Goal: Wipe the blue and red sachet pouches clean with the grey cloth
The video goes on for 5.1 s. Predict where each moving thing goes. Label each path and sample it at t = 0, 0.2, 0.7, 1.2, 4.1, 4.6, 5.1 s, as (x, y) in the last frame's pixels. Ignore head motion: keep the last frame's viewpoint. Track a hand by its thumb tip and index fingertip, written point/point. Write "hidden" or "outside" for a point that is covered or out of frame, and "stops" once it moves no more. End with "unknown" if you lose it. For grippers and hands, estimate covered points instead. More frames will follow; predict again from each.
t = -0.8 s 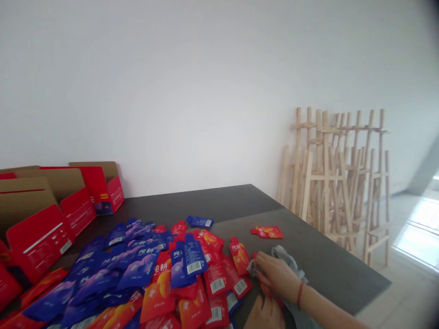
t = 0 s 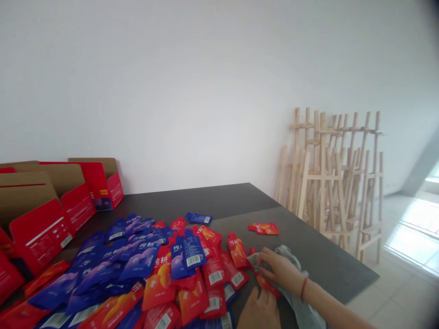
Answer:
grey cloth: (294, 281) (292, 283) (303, 276) (307, 276) hidden hidden hidden
red-orange sachet pouch: (265, 281) (264, 277) (260, 262) (281, 270) (223, 243) (224, 244) (228, 253)
red-orange sachet pouch: (265, 228) (265, 228) (265, 228) (265, 228) hidden hidden (271, 273)
left hand: (275, 306)/(273, 299) (276, 306)/(273, 302) (275, 291)/(274, 286) (282, 278)/(278, 278) (235, 264)/(235, 264) (245, 275)/(242, 261) (270, 287)/(267, 267)
right hand: (263, 270)/(259, 270) (259, 255)/(256, 255) (274, 263)/(272, 264) (276, 261)/(272, 261) unknown

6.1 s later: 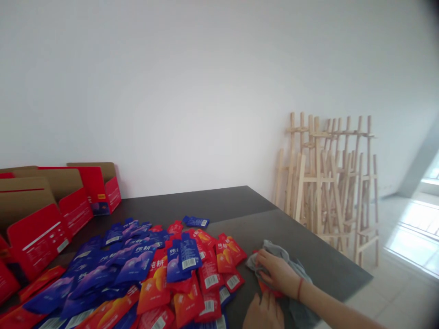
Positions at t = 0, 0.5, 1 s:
grey cloth: (289, 269) (287, 257) (304, 266)
red-orange sachet pouch: (268, 285) (267, 279) (268, 271)
left hand: (276, 313)/(277, 304) (276, 312)/(276, 307) (273, 294)/(282, 289)
right hand: (263, 272)/(257, 271) (260, 252)/(257, 252) (272, 251)/(269, 251)

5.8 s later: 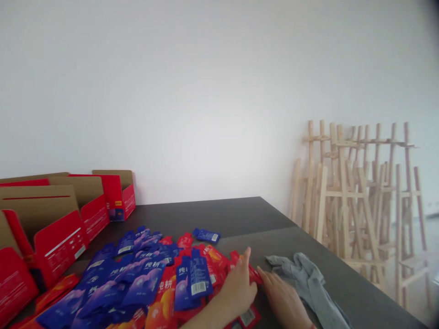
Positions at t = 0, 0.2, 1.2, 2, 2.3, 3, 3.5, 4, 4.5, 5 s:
grey cloth: (306, 283) (306, 283) hidden (368, 286) stops
red-orange sachet pouch: (254, 276) (263, 287) hidden (270, 283) (273, 298) (275, 298) (274, 297) (274, 301) (270, 288) (270, 230)
right hand: (269, 289)/(254, 272) (271, 293)/(261, 281) unknown

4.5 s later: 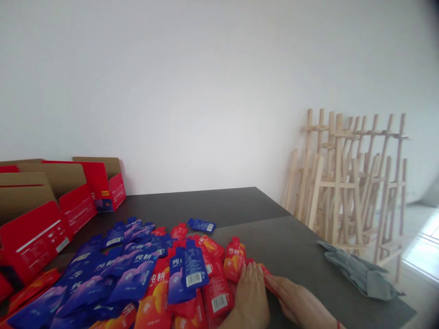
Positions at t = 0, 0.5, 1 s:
red-orange sachet pouch: (265, 275) (266, 220) hidden
left hand: (265, 291)/(259, 269) (257, 284)/(256, 262) (259, 279)/(255, 265)
right hand: (281, 304)/(259, 283) (276, 228)/(266, 222) unknown

